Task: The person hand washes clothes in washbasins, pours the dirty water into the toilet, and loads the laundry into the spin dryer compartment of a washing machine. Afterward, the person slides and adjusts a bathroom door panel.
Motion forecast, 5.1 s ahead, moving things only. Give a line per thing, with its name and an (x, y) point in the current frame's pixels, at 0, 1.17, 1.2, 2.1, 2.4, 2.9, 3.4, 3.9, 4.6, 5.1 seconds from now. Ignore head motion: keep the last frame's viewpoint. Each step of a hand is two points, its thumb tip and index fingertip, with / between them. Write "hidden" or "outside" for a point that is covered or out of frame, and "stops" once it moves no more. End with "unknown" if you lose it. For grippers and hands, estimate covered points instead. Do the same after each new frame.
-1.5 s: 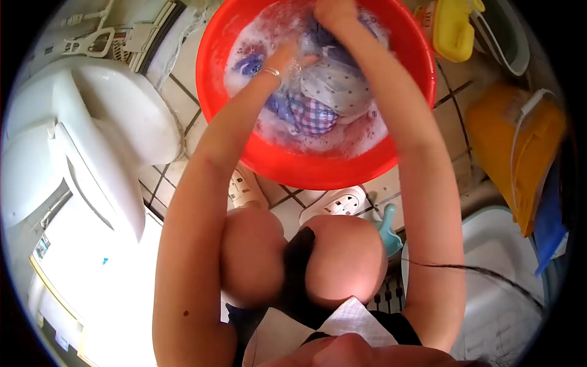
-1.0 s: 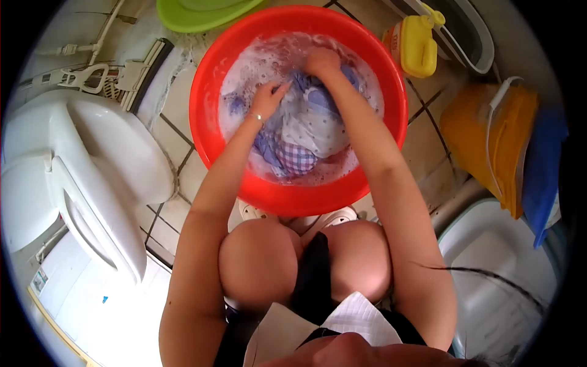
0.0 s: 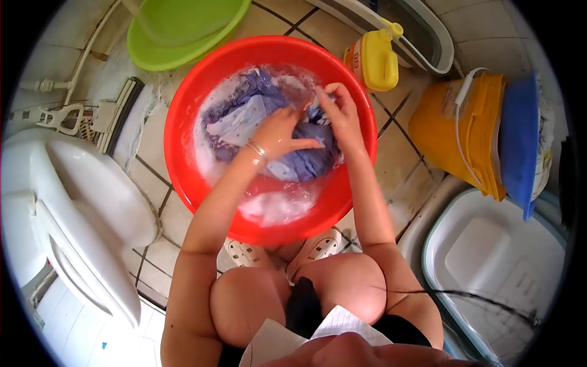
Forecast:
bundle of wet blue and checked clothes: (271, 128) (287, 139) (286, 138) (329, 136) (281, 138) (273, 130) (269, 137) (273, 129) (248, 131) (270, 136)
yellow detergent pump bottle: (373, 60) (410, 78) stops
left hand: (316, 146)/(306, 106) (312, 134)/(297, 121) (311, 134)/(297, 122) (300, 114)/(278, 75) (274, 131)/(259, 93) (266, 94)/(261, 80) (247, 143)/(220, 94) (257, 93)/(258, 72) (196, 119)/(198, 135) (280, 141)/(265, 92)
right hand: (319, 93)/(322, 93) (434, 95)/(443, 91) (434, 94)/(443, 91) (271, 109)/(298, 82) (269, 117)/(288, 97) (290, 100)/(298, 92) (269, 127)/(274, 102) (283, 97)/(291, 89) (256, 93)/(295, 106) (283, 118)/(295, 94)

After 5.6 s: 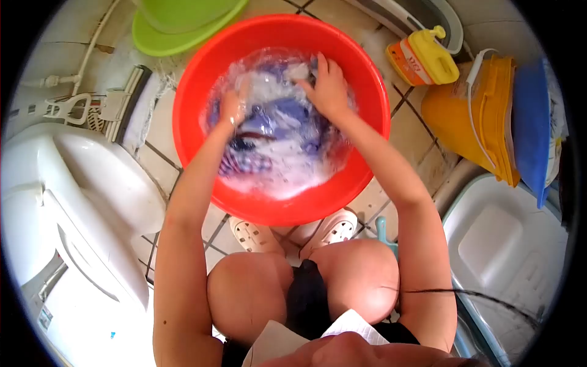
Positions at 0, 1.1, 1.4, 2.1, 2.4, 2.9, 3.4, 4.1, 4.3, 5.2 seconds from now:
bundle of wet blue and checked clothes: (273, 119) (310, 120) (308, 116) (314, 108) (311, 108) (295, 122) (283, 111) (279, 116) (275, 105) (278, 101)
yellow detergent pump bottle: (422, 59) (422, 57) (414, 58) (405, 74) (405, 73) (410, 71) stops
left hand: (250, 81)/(243, 88) (340, 73)/(348, 73) (325, 70)/(341, 72) (319, 53)/(343, 58) (318, 53)/(343, 58) (274, 78)/(293, 65) (253, 50)/(255, 50) (278, 50)/(274, 52) (277, 94)/(247, 63) (273, 104)/(242, 69)
right hand: (300, 76)/(321, 57) (448, 48)/(459, 47) (431, 55)/(439, 52) (413, 22)/(408, 25) (411, 22)/(406, 24) (292, 75)/(314, 44) (303, 95)/(313, 73) (300, 69)/(292, 74) (282, 77)/(295, 50) (288, 94)/(303, 70)

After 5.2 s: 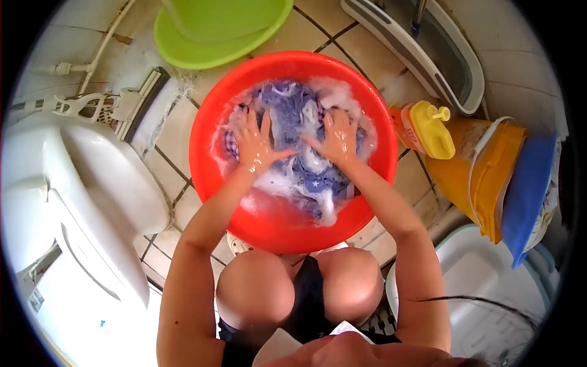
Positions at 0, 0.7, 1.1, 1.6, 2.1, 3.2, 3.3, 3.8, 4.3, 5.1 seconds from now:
bundle of wet blue and checked clothes: (295, 142) (303, 168) (292, 159) (297, 173) (295, 154) (287, 155) (281, 152) (288, 150) (288, 143) (287, 150)
left hand: (291, 144)/(266, 105) (294, 155)/(277, 132) (272, 108)/(260, 94) (303, 153)/(292, 152) (293, 113)/(281, 101) (305, 138)/(308, 117) (293, 151)/(286, 119) (278, 103)/(276, 84) (286, 144)/(261, 110) (284, 139)/(263, 113)
right hand: (306, 137)/(324, 113) (288, 153)/(294, 115) (287, 98)/(299, 97) (300, 138)/(309, 107) (318, 101)/(319, 94) (333, 104)/(328, 109) (324, 108)/(337, 97) (301, 86)/(309, 78) (286, 145)/(297, 116) (290, 145)/(299, 114)

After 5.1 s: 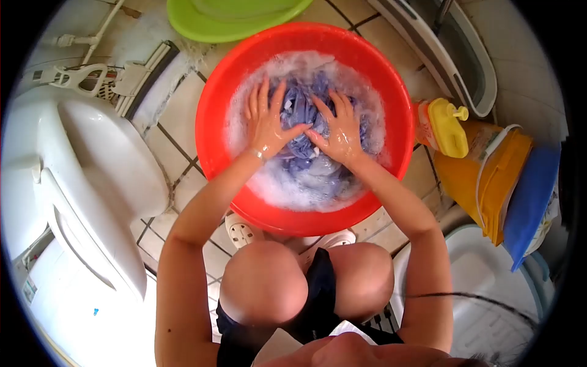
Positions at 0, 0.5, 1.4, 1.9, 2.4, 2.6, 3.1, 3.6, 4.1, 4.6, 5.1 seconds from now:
bundle of wet blue and checked clothes: (307, 133) (308, 138) (373, 131) (318, 146) (305, 138) (301, 133) (314, 134) (317, 134) (305, 136) (303, 144) (305, 143)
left hand: (305, 121)/(285, 92) (302, 77)/(286, 75) (298, 118)/(304, 100) (330, 155)/(320, 136) (296, 101)/(290, 92) (312, 89)/(305, 81) (294, 112)/(277, 83) (347, 145)/(329, 125) (304, 94)/(290, 72) (318, 137)/(308, 126) (300, 94)/(289, 79)
right hand: (310, 128)/(322, 97) (326, 84)/(330, 74) (508, 190)/(504, 147) (361, 102)/(379, 84) (308, 76)/(316, 65) (326, 68)/(331, 61) (301, 112)/(311, 98) (360, 74)/(358, 72) (317, 95)/(324, 82) (329, 109)/(350, 86) (324, 99)/(332, 91)

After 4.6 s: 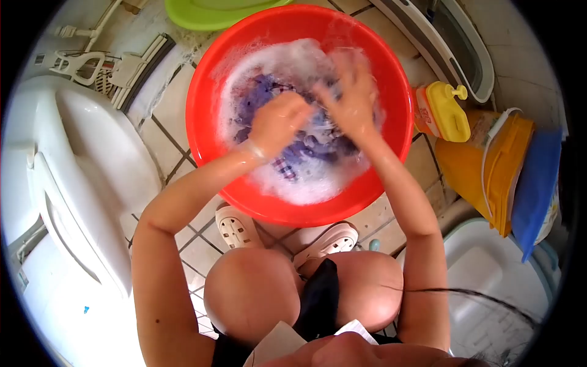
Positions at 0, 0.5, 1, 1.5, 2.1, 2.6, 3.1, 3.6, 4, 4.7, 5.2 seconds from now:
bundle of wet blue and checked clothes: (295, 124) (300, 132) (323, 123) (366, 111) (314, 138) (310, 120) (308, 134) (312, 127) (307, 105) (373, 94) hidden
left hand: (311, 115)/(300, 105) (294, 81)/(283, 67) (268, 122)/(256, 128) (276, 185)/(270, 183) (302, 128)/(288, 97) (327, 139)/(318, 131) (295, 109)/(277, 88) (280, 112)/(300, 71) (272, 82)/(272, 62) (323, 76)/(321, 46) unknown
right hand: (322, 87)/(343, 65) (319, 86)/(328, 80) (419, 76)/(405, 64) (481, 85)/(458, 48) (304, 106)/(319, 94) (352, 56)/(350, 65) (300, 97)/(315, 90) (339, 120)/(346, 71) (335, 111)/(341, 90) (403, 114)/(390, 99) unknown

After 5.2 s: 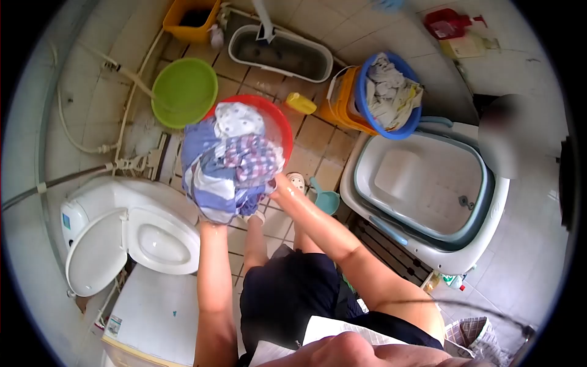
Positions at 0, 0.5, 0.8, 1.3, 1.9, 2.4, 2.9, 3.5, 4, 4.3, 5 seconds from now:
red plastic washbasin: (257, 128) (257, 128) (257, 128) (257, 128) (226, 161) (207, 239) (180, 288) (163, 291) (138, 323) (113, 295) (114, 122)
bundle of wet blue and checked clothes: (231, 163) (369, 115) (413, 102) (394, 107) stops
left hand: (234, 164)/(229, 149) (357, 103)/(342, 96) (396, 104)/(387, 101) (232, 169)/(222, 167) (218, 188)/(210, 187) (224, 265)/(223, 267) (217, 297)/(219, 297) (212, 286)/(214, 280) (200, 291)/(202, 281) (203, 276)/(205, 264) (151, 196)/(152, 196)
right hand: (266, 146)/(262, 140) (391, 114)/(389, 109) (419, 103)/(422, 100) (313, 141)/(318, 135) (276, 121)/(272, 120) (230, 139)/(230, 137) (140, 210)/(144, 201) (101, 260)/(104, 250) (111, 322)/(105, 307) (79, 281)/(77, 266) (216, 110)/(228, 115)

